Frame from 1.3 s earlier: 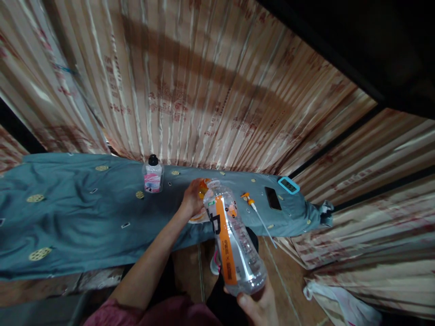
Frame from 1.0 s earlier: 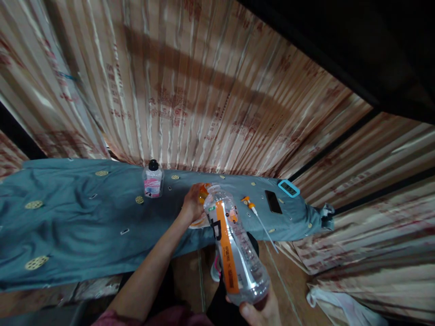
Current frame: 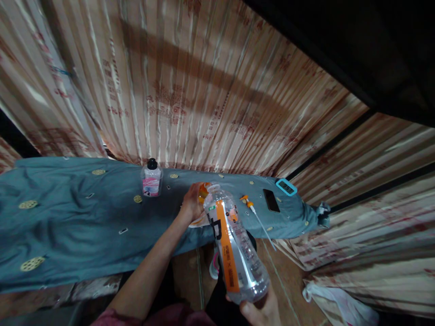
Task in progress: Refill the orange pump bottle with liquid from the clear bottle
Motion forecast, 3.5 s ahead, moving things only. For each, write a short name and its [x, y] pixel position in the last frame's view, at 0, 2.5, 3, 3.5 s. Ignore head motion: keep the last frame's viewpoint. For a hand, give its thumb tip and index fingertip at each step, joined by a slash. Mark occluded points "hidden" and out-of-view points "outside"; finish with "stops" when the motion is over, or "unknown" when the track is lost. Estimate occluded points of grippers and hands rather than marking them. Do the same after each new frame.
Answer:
right hand: [245, 304]/[244, 262] [244, 303]/[244, 276] stops

